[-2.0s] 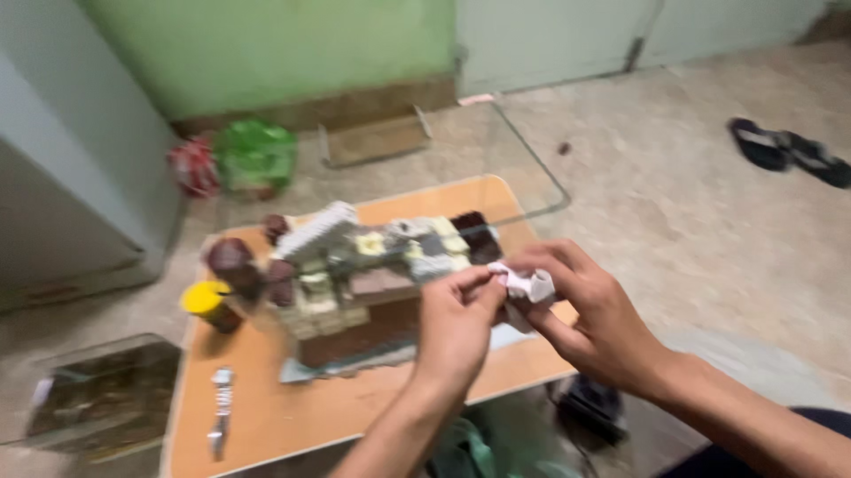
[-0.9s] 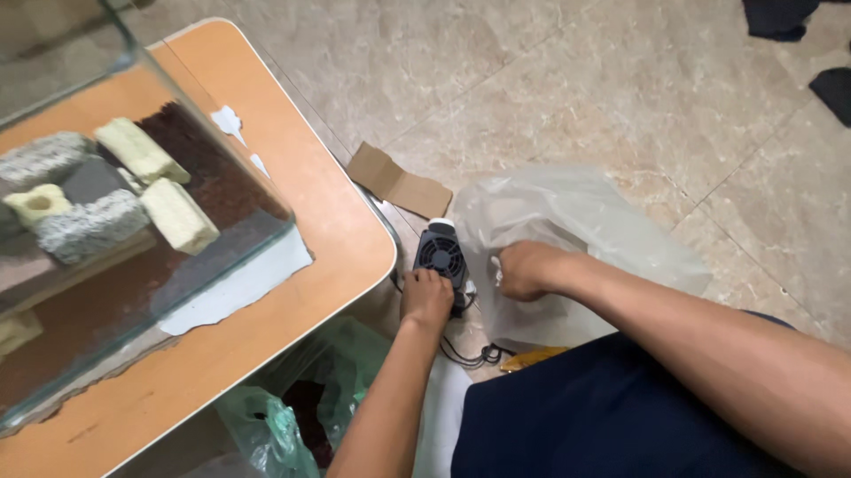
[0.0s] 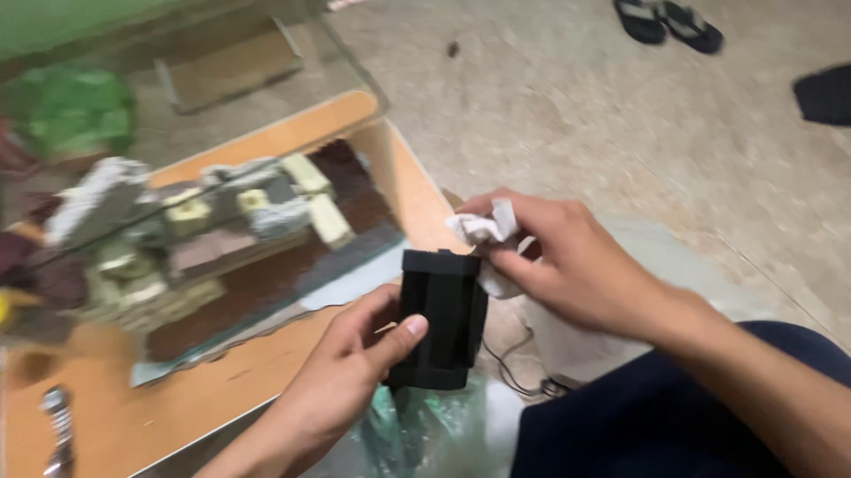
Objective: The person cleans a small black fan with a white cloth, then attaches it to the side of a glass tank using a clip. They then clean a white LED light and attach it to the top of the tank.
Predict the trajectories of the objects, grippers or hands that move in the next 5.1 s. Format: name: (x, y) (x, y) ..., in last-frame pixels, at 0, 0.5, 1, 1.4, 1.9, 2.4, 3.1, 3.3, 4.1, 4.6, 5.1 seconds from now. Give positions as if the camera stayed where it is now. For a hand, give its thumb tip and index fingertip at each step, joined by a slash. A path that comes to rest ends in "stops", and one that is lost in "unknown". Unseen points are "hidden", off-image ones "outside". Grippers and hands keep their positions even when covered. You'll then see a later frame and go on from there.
small black clip-on fan: (440, 319) (249, 438) (139, 425) (112, 426) (106, 420) (133, 414) (154, 423) (173, 402) (190, 395) (148, 414) (189, 411)
white cloth: (488, 240) (117, 423) (89, 369) (201, 384) (259, 210) (175, 318) outside (161, 315) outside (208, 258) (174, 254)
left hand: (423, 322)/(441, 297) (233, 358)/(269, 384) (58, 382)/(137, 397) (39, 376)/(129, 380) (40, 371)/(121, 386) (44, 365)/(110, 394) (93, 358)/(153, 367) (87, 361)/(161, 345) (130, 342)/(150, 402) (143, 455)/(131, 278) (203, 473)/(202, 339)
right hand: (495, 249)/(459, 220) (262, 359)/(229, 351) (218, 331)/(182, 332) (309, 297)/(320, 366) (299, 368)/(301, 343) (273, 277)/(268, 273) (144, 446)/(136, 428) (255, 280)/(244, 273) (164, 337)/(155, 323) (254, 246)/(258, 260) (241, 249)/(243, 253)

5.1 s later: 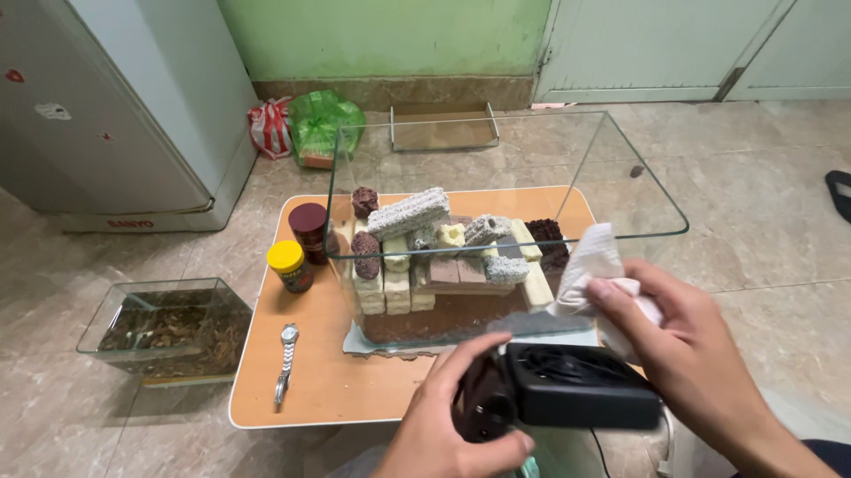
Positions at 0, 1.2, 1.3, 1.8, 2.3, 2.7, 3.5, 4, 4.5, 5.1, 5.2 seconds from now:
small black clip-on fan: (558, 389) (523, 372) (518, 367) (515, 383) (496, 376) (526, 368) (518, 336) (580, 227) (531, 95) (508, 131) (505, 132)
white cloth: (598, 281) (668, 290) (547, 373) (620, 342) (639, 362) stops
left hand: (525, 441)/(517, 341) (483, 414)/(476, 428) (498, 415)/(528, 412) outside/(506, 447) (505, 414)/(497, 401) (476, 424)/(478, 346) (483, 382)/(472, 322) (495, 303)/(478, 223) (491, 154)/(467, 83) (482, 167)/(466, 111) (482, 170)/(469, 115)
right hand: (597, 291)/(573, 292) (633, 310)/(676, 301) (567, 394)/(542, 371) (657, 359)/(643, 354) (567, 417)/(575, 422) (511, 420)/(518, 418) (518, 414)/(507, 396) (534, 320)/(551, 319) (514, 186)/(509, 163) (498, 183)/(502, 177) (503, 193)/(495, 176)

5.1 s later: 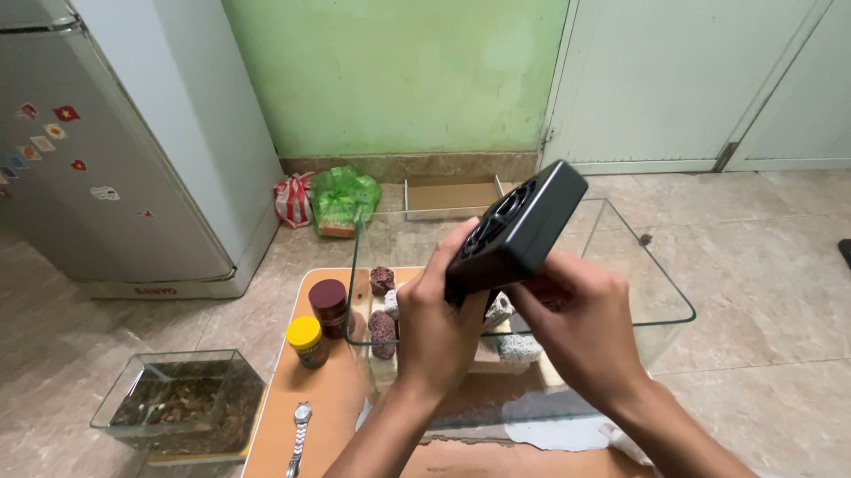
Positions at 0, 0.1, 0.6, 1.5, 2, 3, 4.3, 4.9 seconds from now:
small black clip-on fan: (512, 236) (510, 236) (462, 230) (421, 269) (423, 265) (363, 261) (605, 244) (607, 238)
left hand: (489, 268)/(473, 219) (490, 270)/(476, 222) (466, 272)/(471, 262) (444, 313)/(420, 263) (450, 312)/(429, 253) (385, 334)/(338, 212) (620, 301)/(580, 210) (616, 309)/(584, 200)
right hand: (505, 282)/(509, 275) (510, 291)/(502, 275) (488, 288)/(485, 286) (473, 326)/(469, 321) (476, 321)/(473, 300) (376, 319)/(367, 307) (601, 285)/(591, 283) (613, 296)/(603, 276)

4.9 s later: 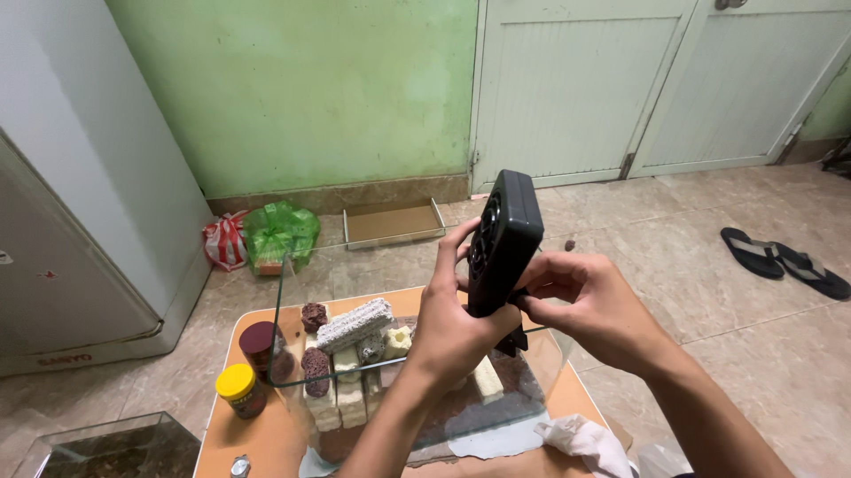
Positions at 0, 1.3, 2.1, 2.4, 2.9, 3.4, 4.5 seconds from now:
small black clip-on fan: (503, 252) (523, 264) (503, 257) (511, 261) (512, 260) (509, 260) (329, 214)
left hand: (513, 315)/(481, 221) (515, 336)/(496, 225) (499, 326)/(477, 217) (501, 327)/(485, 218) (503, 330)/(487, 219) (501, 327)/(483, 223) (321, 290)/(299, 172)
right hand: (515, 303)/(506, 286) (510, 319)/(505, 286) (485, 314)/(489, 290) (499, 308)/(507, 309) (491, 316)/(496, 301) (503, 323)/(492, 298) (508, 307)/(495, 304)

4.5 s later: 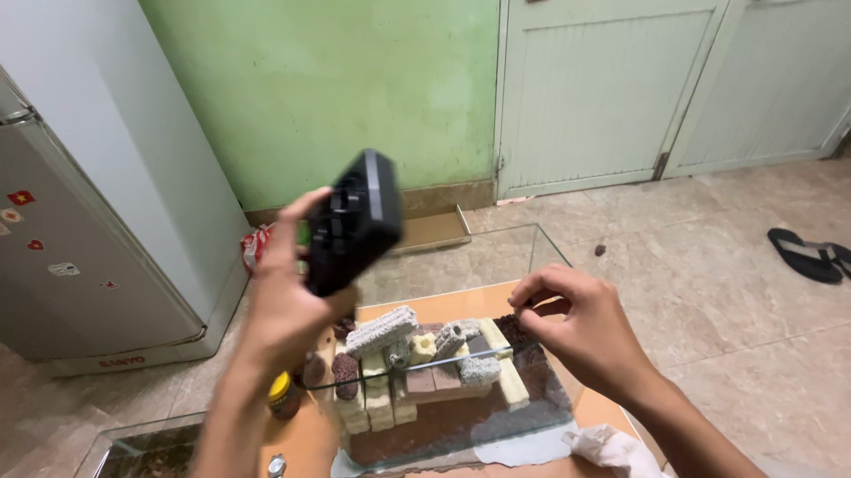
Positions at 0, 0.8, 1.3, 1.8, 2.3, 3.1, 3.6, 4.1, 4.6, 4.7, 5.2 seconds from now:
small black clip-on fan: (352, 228) (313, 262) (335, 273) (352, 280) (356, 283) (351, 273) (354, 273) (349, 274) (348, 268) (347, 267) (332, 245)
small black clamp screw: (520, 309) (474, 325) (473, 325) (474, 325) (475, 323) (407, 271) hidden hidden hidden hidden hidden
left hand: (346, 300)/(324, 190) (305, 316)/(300, 233) (317, 323)/(320, 246) (326, 318)/(316, 253) (337, 311)/(331, 297) (329, 322)/(329, 333) (323, 320)/(325, 331) (326, 323)/(321, 333) (325, 325)/(320, 333) (324, 327)/(319, 334) (299, 305)/(302, 309)
right hand: (526, 315)/(514, 312) (480, 332)/(468, 330) (480, 336)/(467, 329) (477, 336)/(468, 332) (477, 335)/(470, 329) (397, 261)/(402, 274) (414, 262)/(408, 274) (352, 263)/(394, 287) (350, 258)/(391, 276) (347, 258)/(390, 275) (331, 221)/(377, 250)

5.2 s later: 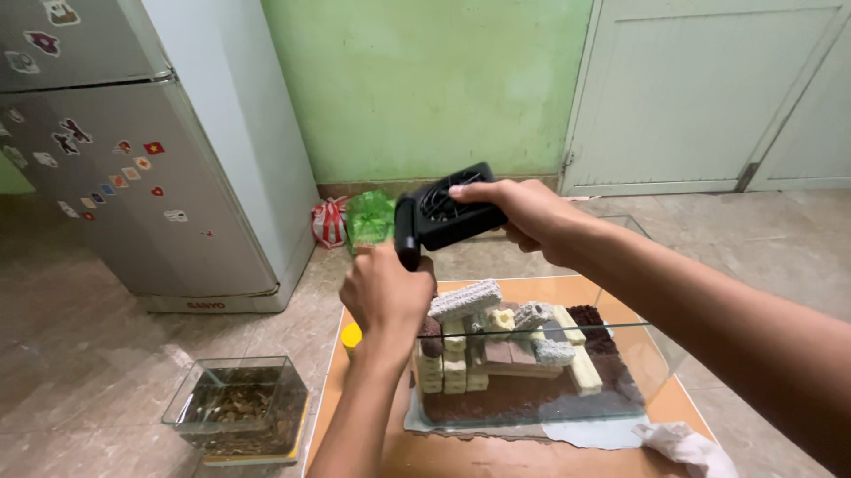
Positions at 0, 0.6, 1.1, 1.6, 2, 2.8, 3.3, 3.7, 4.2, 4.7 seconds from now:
small black clip-on fan: (448, 212) (565, 242) (569, 250) (549, 258) (545, 262) (565, 272) (551, 282) (562, 275) (553, 280) (555, 278)
left hand: (410, 264)/(409, 269) (519, 283)/(520, 244) (497, 211)/(517, 232) (502, 197)/(499, 236) (493, 199)/(497, 243) (522, 259)/(503, 225) (503, 256)/(493, 237) (471, 242)/(479, 250) (547, 241)/(505, 232) (543, 249)/(510, 227)
right hand: (455, 189)/(492, 220) (601, 232)/(585, 262) (593, 251)/(582, 259) (547, 268)/(566, 282) (549, 271)/(569, 289) (568, 282)/(572, 291) (549, 299)/(576, 312) (554, 279)/(583, 299) (539, 287)/(565, 305) (554, 276)/(564, 293)

